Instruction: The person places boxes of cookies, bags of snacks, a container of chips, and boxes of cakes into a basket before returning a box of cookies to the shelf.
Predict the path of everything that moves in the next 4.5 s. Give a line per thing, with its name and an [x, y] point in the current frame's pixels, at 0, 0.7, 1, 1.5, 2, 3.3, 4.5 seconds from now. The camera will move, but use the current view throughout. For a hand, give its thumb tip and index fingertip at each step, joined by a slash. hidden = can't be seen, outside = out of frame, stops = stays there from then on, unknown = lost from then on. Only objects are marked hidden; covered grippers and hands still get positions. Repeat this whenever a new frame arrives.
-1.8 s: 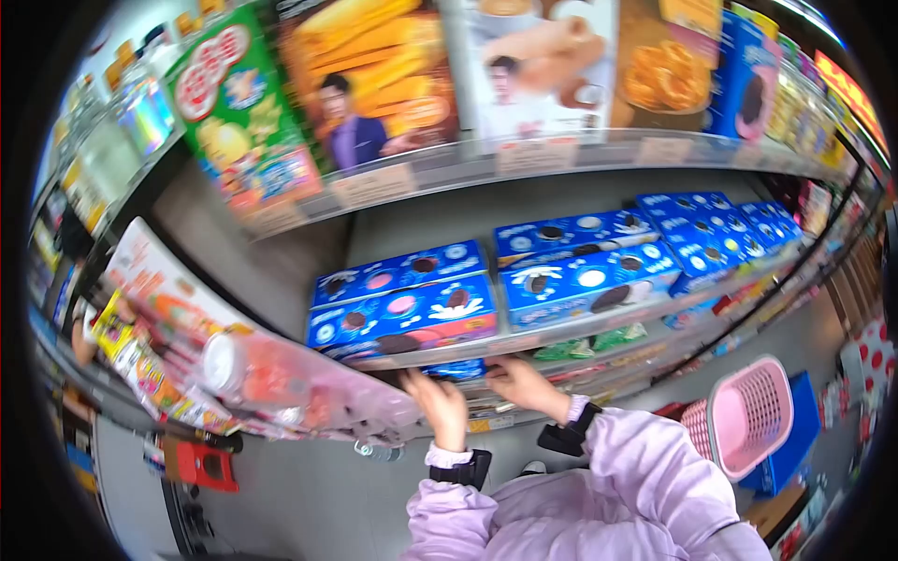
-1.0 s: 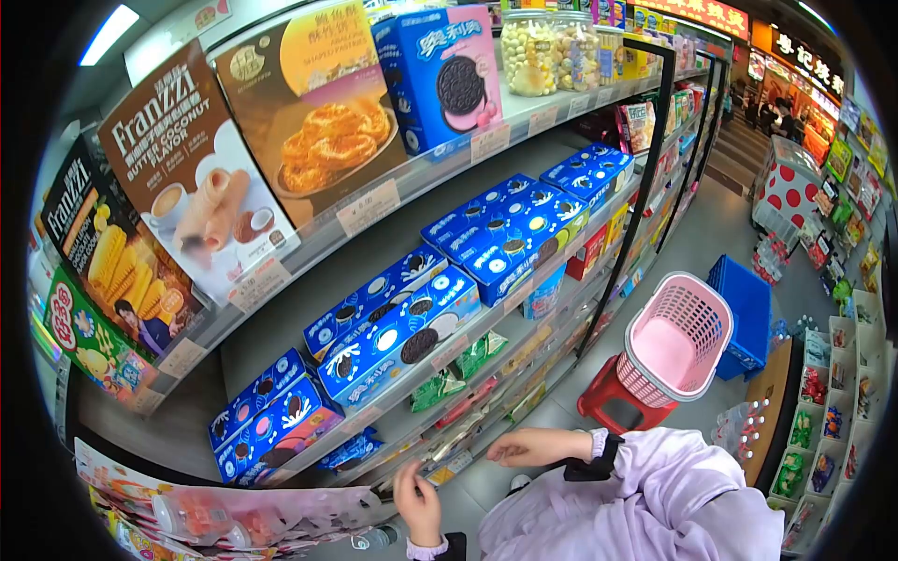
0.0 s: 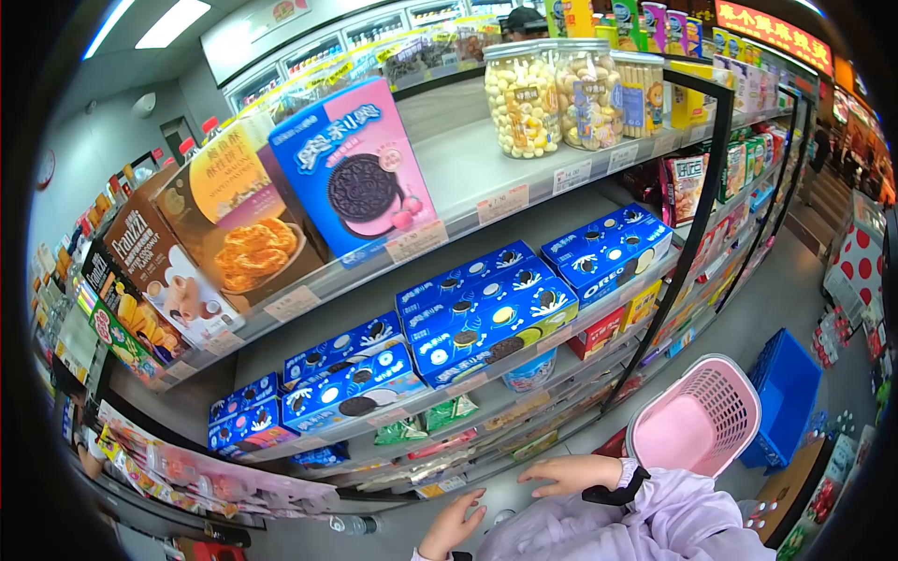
left hand: [486, 513]/[482, 493] [518, 521]/[517, 502] [462, 560]/[460, 540] outside outside [331, 521]/[333, 503] [256, 449]/[224, 419]
right hand: [533, 497]/[518, 480] [568, 498]/[555, 484] [515, 544]/[508, 527] outside outside [352, 525]/[348, 507] [275, 443]/[242, 381]

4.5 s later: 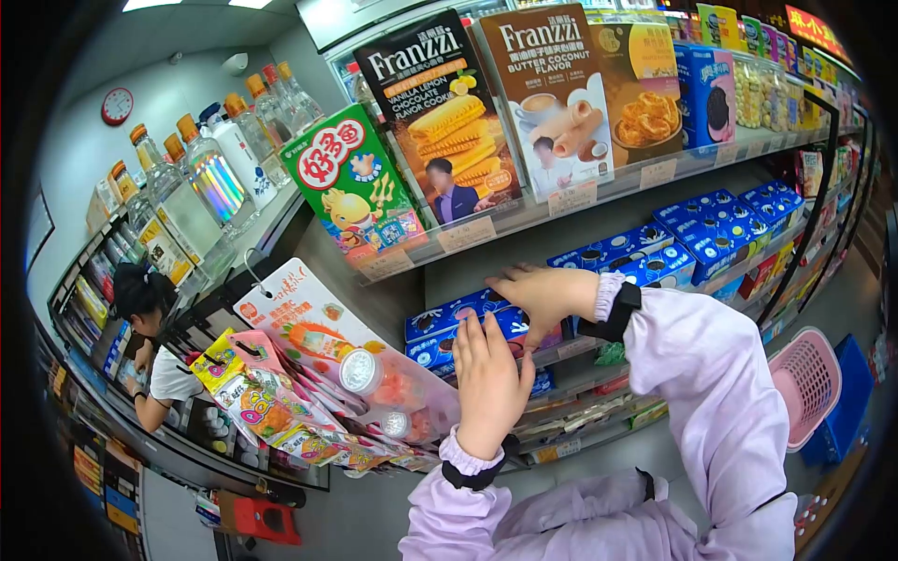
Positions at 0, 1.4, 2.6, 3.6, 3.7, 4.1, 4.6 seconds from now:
pair of blue and pink Oreo boxes: [470, 323] [495, 297] [786, 370] [783, 390] [782, 386] [762, 406] [765, 400]
left hand: [522, 355]/[487, 315] [493, 342]/[504, 305] [797, 379]/[793, 368] [786, 395]/[781, 389] [783, 395]/[780, 389] [771, 386]/[771, 381] [766, 358]/[766, 347]
right hand: [535, 350]/[492, 278] [568, 339]/[548, 254] [792, 413]/[813, 376] [766, 410]/[781, 417] [763, 408]/[783, 413] [747, 420]/[771, 418] [773, 375]/[771, 364]

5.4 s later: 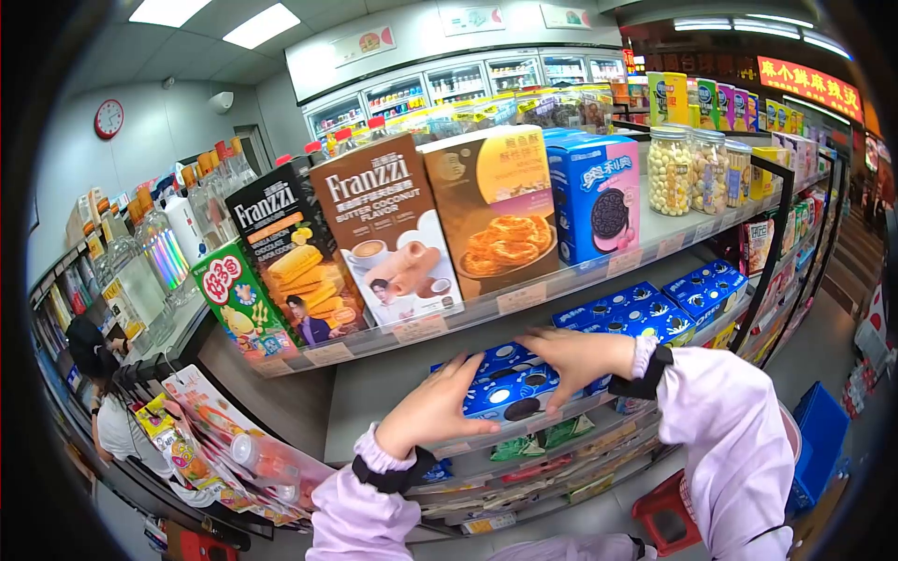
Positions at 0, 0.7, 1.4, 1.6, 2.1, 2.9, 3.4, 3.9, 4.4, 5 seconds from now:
pair of blue original Oreo boxes: [508, 384] [507, 386] [505, 418] [582, 453] [716, 479] [751, 454] [738, 455] [732, 454] stops
left hand: [493, 431]/[479, 357] [468, 426]/[469, 349] [452, 466]/[450, 386] [531, 478]/[543, 419] [680, 490]/[712, 450] [735, 460]/[742, 436] [731, 471]/[720, 477] [719, 471]/[700, 470] [716, 478]/[714, 473] [605, 499]/[595, 481]
right hand: [552, 408]/[516, 336] [547, 404]/[508, 338] [559, 433]/[525, 365] [611, 476]/[610, 410] [715, 515]/[735, 463] [742, 487]/[754, 478] [724, 477]/[739, 488] [711, 483]/[715, 481] [713, 489]/[711, 484] [671, 461]/[663, 443]

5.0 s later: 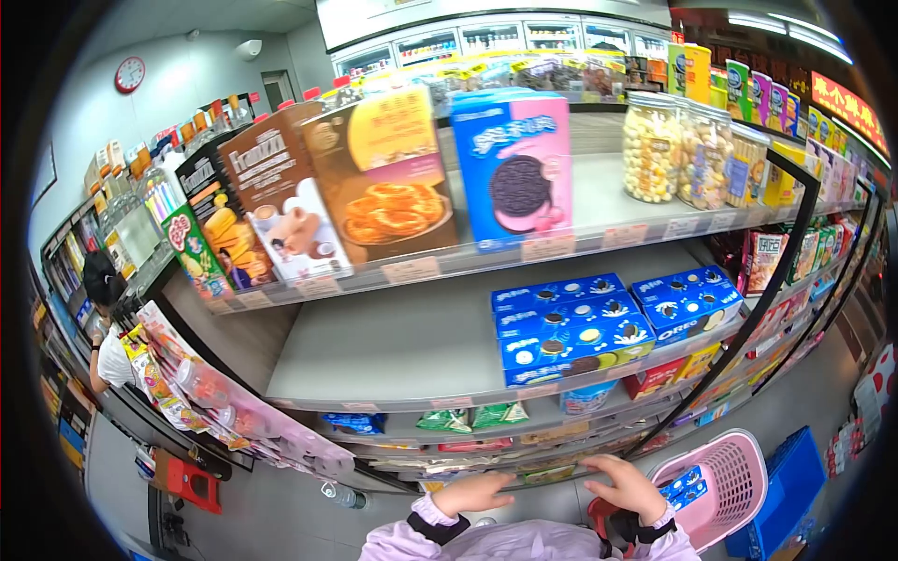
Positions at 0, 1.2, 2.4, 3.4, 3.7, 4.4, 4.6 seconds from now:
blue and green Oreo box: [578, 346] [578, 346] [670, 481] [687, 521] [668, 529] [665, 530] [685, 519]
left hand: [513, 500]/[514, 477] [512, 385]/[488, 359] [642, 495]/[647, 464] [673, 524]/[676, 508] [671, 513]/[674, 503] [662, 467]/[668, 455] [644, 445]/[648, 429]
right hand: [585, 487]/[584, 463] [636, 362]/[664, 338] [709, 490]/[710, 485] [696, 514]/[704, 514] [669, 523]/[681, 526] [688, 504]/[698, 497] [695, 473]/[699, 462]

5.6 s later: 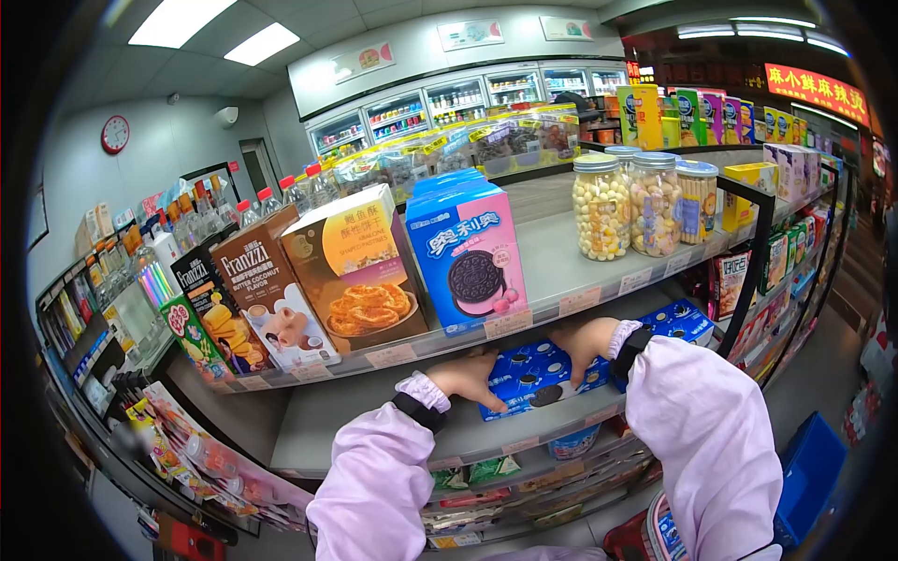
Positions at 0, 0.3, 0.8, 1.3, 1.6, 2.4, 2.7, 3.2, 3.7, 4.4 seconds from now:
pair of blue Oreo boxes: [537, 376] [536, 375] [517, 409] [656, 467] [722, 488] [715, 529] [706, 528] [699, 530] [712, 524] [707, 529]
pair of blue and white vanilla Oreo boxes: [676, 324] [676, 324] [676, 324] [676, 324] [676, 324] [676, 324] [676, 324] [676, 324] [676, 324] [659, 333]
left hand: [503, 412]/[495, 350] [502, 409]/[495, 353] [479, 452]/[469, 383] [613, 502]/[626, 439] [698, 508]/[716, 461] [692, 554]/[695, 525] [683, 554]/[685, 540] [677, 540]/[674, 539] [696, 518]/[695, 513] [652, 386]/[650, 348]
right hand: [579, 385]/[544, 333] [577, 389]/[545, 336] [571, 415]/[536, 357] [689, 479]/[682, 422] [740, 510]/[738, 462] [735, 527]/[721, 507] [712, 521]/[706, 515] [702, 533]/[698, 521] [703, 538]/[702, 532] [697, 369]/[686, 342]

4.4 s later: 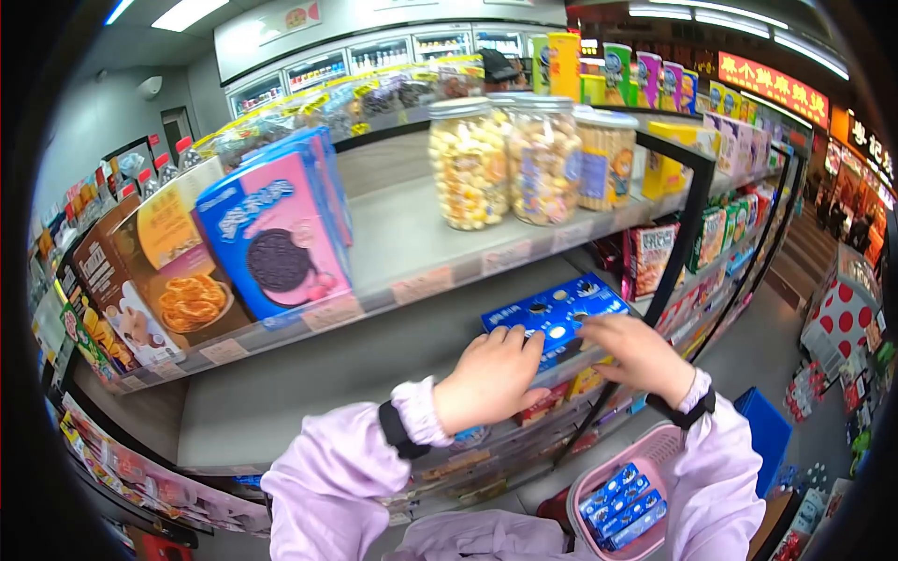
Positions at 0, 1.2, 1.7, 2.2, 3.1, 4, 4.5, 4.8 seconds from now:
pair of blue and white vanilla Oreo boxes: [557, 316] [547, 322] [619, 449] [640, 501] [635, 515] stops
left hand: [539, 388]/[535, 340] [508, 366]/[523, 287] [601, 479]/[632, 415] [627, 530]/[638, 486] [603, 533]/[604, 519] [598, 507]/[580, 508] [598, 512]/[579, 510] [607, 507]/[588, 500]
right hand: [601, 367]/[586, 333] [587, 342]/[564, 270] [664, 465]/[654, 396] [664, 514]/[652, 475] [640, 511]/[633, 497] [630, 480]/[638, 464] [632, 484]/[637, 469] [648, 474]/[657, 461]

